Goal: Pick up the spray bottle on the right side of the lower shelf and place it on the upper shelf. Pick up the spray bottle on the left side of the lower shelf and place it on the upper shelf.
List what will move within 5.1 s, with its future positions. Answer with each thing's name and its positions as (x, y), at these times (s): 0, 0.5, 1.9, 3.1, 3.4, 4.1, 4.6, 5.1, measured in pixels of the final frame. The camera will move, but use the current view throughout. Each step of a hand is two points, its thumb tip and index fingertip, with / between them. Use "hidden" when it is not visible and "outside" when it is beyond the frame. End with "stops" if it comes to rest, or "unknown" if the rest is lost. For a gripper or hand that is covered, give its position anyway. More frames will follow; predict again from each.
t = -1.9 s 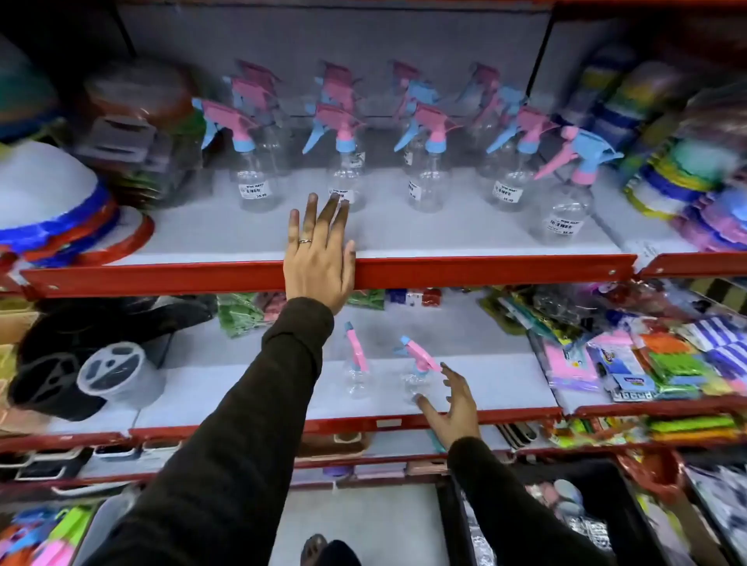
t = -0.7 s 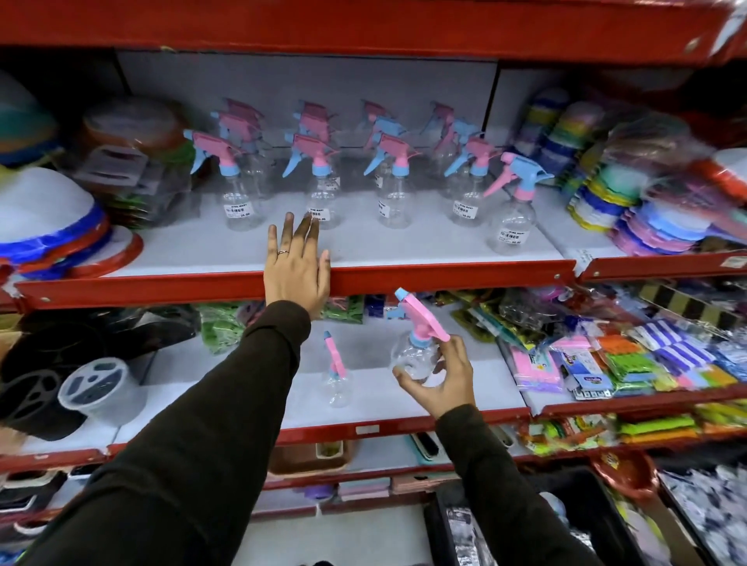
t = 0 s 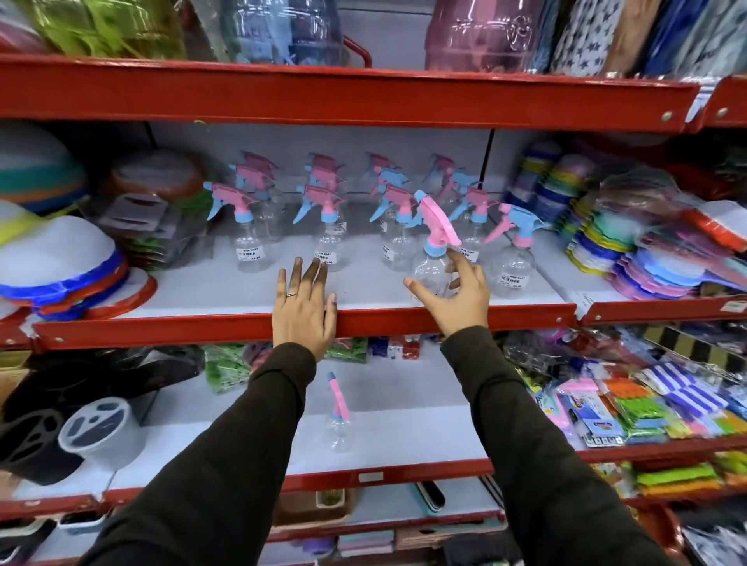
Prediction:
clear spray bottle with pink head: (434, 257) (424, 266) (418, 261) stops
clear spray bottle with pink head: (340, 418) (340, 418) (340, 418) (343, 416) (341, 417) (337, 377) (334, 259) (331, 260)
left hand: (329, 292)/(319, 265) (337, 302)/(327, 273) (336, 303)/(326, 273) (264, 302)/(256, 273) (265, 301)/(257, 272) (263, 304)/(255, 280) stops
right hand: (409, 279)/(441, 248) (403, 285)/(433, 260) (408, 283)/(435, 261) (328, 438)/(352, 415) (325, 441)/(345, 419) (319, 411)/(344, 373) (314, 286)/(344, 264) (314, 285)/(353, 266)

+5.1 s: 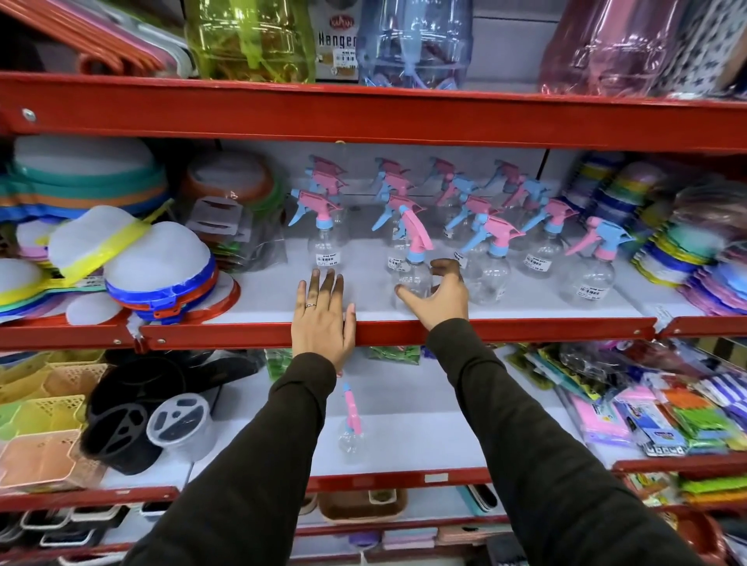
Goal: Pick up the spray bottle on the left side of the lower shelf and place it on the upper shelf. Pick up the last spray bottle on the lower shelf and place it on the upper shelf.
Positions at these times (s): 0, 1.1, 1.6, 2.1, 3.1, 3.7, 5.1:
clear spray bottle with pink head: (350, 424) (350, 424) (350, 424) (350, 424) (351, 416) (346, 352) (320, 265)
left hand: (348, 305)/(335, 281) (349, 305)/(335, 281) (349, 305)/(335, 285) (325, 311)/(312, 288) (283, 305)/(271, 278) stops
right hand: (398, 287)/(432, 268) (399, 288)/(426, 261) (398, 286)/(428, 260) (409, 325)/(426, 307) (331, 444)/(352, 418) (327, 387)/(347, 352) (304, 290)/(335, 261)

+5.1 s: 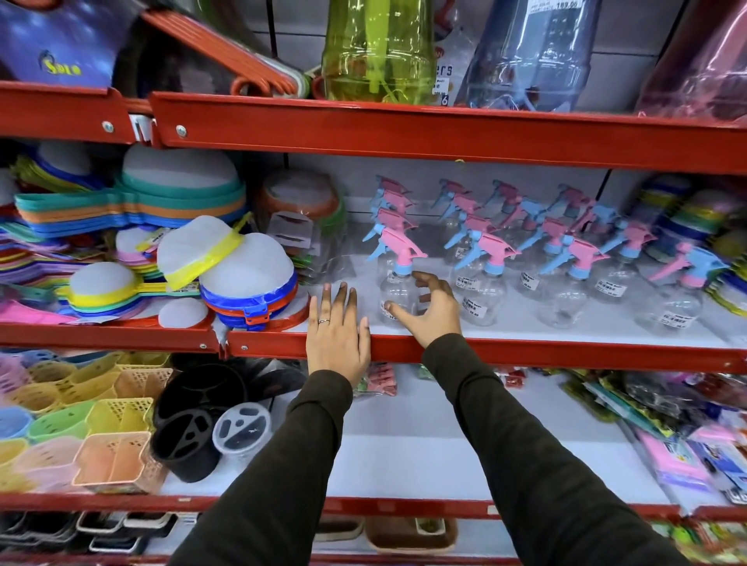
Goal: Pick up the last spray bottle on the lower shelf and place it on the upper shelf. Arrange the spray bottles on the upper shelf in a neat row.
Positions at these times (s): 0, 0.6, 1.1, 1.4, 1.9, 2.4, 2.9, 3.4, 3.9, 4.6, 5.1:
left hand: (363, 320)/(348, 296) (366, 313)/(345, 294) (386, 290)/(390, 293) (385, 292)/(387, 289) (406, 297)/(411, 299) (485, 284)/(474, 285) (485, 284)/(477, 289) (506, 301)/(502, 310) (580, 293)/(556, 288) (589, 302)/(571, 298) (686, 301)/(658, 293)
right hand: (386, 304)/(414, 277) (397, 300)/(421, 274) (417, 305)/(420, 289) (413, 307)/(422, 286) (470, 311)/(465, 289) (513, 305)/(511, 289) (512, 308)/(510, 291) (559, 311)/(550, 294) (600, 308)/(592, 293) (631, 315)/(621, 296) (720, 321)/(718, 303)

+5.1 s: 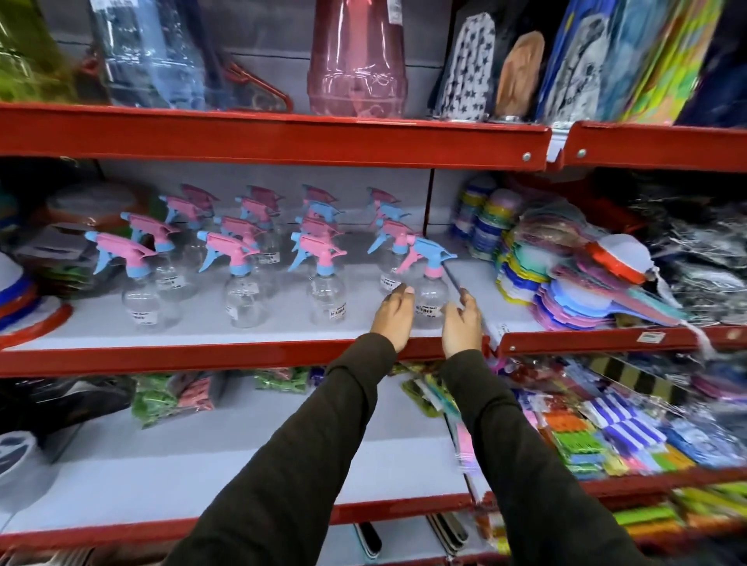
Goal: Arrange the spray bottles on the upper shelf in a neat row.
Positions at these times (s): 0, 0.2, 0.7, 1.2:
clear spray bottle with blue head: (430, 286) (430, 283) (412, 282) (409, 282)
right hand: (448, 308)/(460, 291) (442, 302)/(450, 290) (425, 304)/(432, 289) (424, 303)/(431, 285)

